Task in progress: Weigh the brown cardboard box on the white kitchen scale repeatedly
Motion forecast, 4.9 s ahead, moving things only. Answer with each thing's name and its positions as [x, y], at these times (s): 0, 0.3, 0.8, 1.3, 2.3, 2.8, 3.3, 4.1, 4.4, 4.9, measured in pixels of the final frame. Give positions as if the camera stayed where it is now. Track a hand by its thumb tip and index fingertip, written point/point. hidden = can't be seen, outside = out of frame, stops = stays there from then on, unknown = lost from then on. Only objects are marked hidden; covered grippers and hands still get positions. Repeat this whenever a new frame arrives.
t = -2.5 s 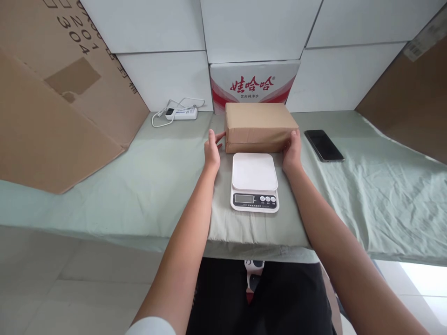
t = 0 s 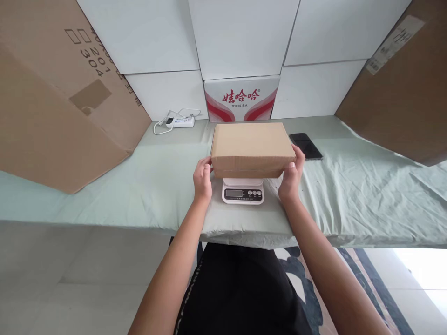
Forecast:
brown cardboard box: [251, 150] [252, 150] [252, 148] [243, 128] [248, 135] [248, 135] [248, 134] [249, 125] stops
left hand: [207, 162]/[215, 158] [208, 162]/[217, 158] [213, 165]/[223, 158] [206, 132]/[216, 134] [201, 134]/[207, 132] [211, 136]/[222, 138] [214, 138]/[224, 142] [212, 138]/[217, 139] stops
right hand: [290, 162]/[289, 146] [291, 160]/[289, 145] [289, 162]/[286, 146] [265, 138]/[268, 118] [275, 136]/[278, 126] [272, 137]/[271, 129] [268, 139]/[269, 134] [270, 141]/[273, 121] stops

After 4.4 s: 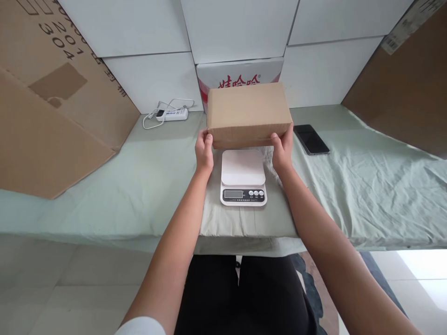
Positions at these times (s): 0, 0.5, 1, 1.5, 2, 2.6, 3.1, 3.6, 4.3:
brown cardboard box: [249, 115] [247, 116] [249, 116] [246, 118] [245, 119] [250, 117] [255, 146] [251, 148] [245, 118]
left hand: [209, 132]/[212, 133] [207, 132]/[211, 133] [208, 133]/[212, 133] [206, 133]/[210, 135] [204, 133]/[209, 136] [209, 137]/[211, 135] [214, 173]/[213, 166] [201, 168]/[201, 150] [212, 129]/[218, 127]
right hand: [272, 135]/[275, 112] [271, 134]/[274, 112] [273, 132]/[276, 111] [273, 133]/[274, 112] [273, 133]/[275, 109] [281, 132]/[289, 102] [286, 170]/[299, 136] [293, 167]/[297, 137] [274, 128]/[276, 107]

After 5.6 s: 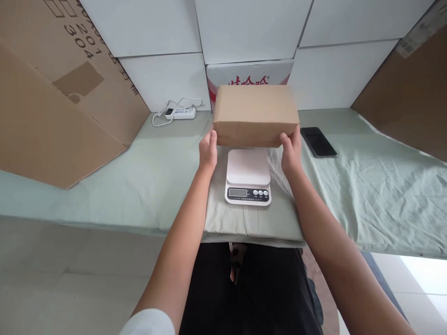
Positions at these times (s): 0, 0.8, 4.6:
brown cardboard box: [255, 116] [257, 144] [256, 128]
left hand: [212, 132]/[223, 126] [211, 160]/[219, 148] [223, 131]/[230, 131]
right hand: [280, 134]/[280, 117] [294, 161]/[300, 137] [281, 128]/[285, 113]

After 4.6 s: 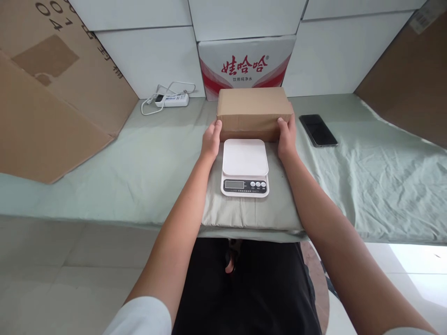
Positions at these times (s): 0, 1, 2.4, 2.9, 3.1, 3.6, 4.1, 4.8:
brown cardboard box: [254, 114] [261, 132] [253, 112] [253, 112] [253, 112] [259, 111] [253, 123] [257, 126]
left hand: [218, 117]/[225, 119] [211, 151]/[221, 139] [210, 117]/[214, 112] [213, 118]/[221, 118] [215, 119]/[226, 121] [212, 134]/[220, 123] [204, 139]/[214, 132] [204, 140]/[218, 133]
right hand: [280, 114]/[284, 97] [297, 149]/[307, 121] [282, 117]/[288, 100] [278, 119]/[281, 104] [277, 120]/[279, 104] [288, 133]/[304, 102] [288, 137]/[290, 108] [302, 135]/[291, 114]

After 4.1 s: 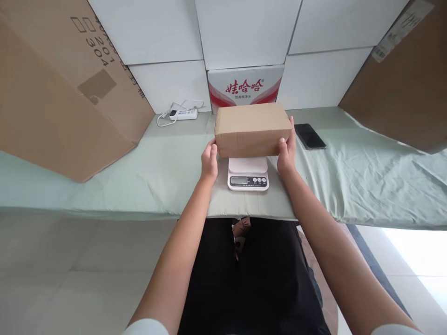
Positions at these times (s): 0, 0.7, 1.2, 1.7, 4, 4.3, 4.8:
brown cardboard box: [253, 130] [256, 133] [256, 133] [255, 132] [253, 123] [253, 123] [266, 116]
right hand: [281, 139]/[282, 118] [292, 138]/[283, 123] [298, 137]/[285, 125] [297, 136]/[284, 120] [275, 126]/[281, 114] [275, 125]/[275, 115] [286, 139]/[299, 110]

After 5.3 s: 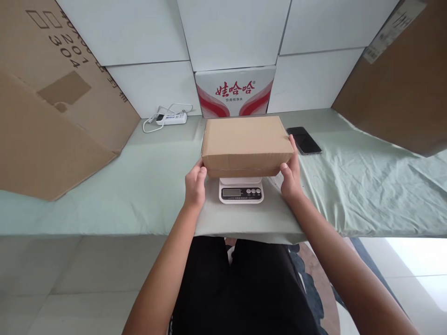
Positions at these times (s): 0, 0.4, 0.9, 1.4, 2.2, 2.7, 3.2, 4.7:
brown cardboard box: [246, 146] [246, 146] [244, 116] [244, 127] [243, 128] [244, 119] [244, 148] [243, 123]
left hand: [203, 164]/[214, 157] [198, 163]/[209, 154] [208, 131]/[214, 130] [214, 136]/[219, 136] unknown
right hand: [279, 166]/[285, 135] [287, 161]/[286, 135] [275, 121]/[278, 98] [266, 131]/[267, 116] [268, 131]/[265, 121] [267, 136]/[272, 110] [272, 169]/[280, 140] [266, 132]/[267, 113]

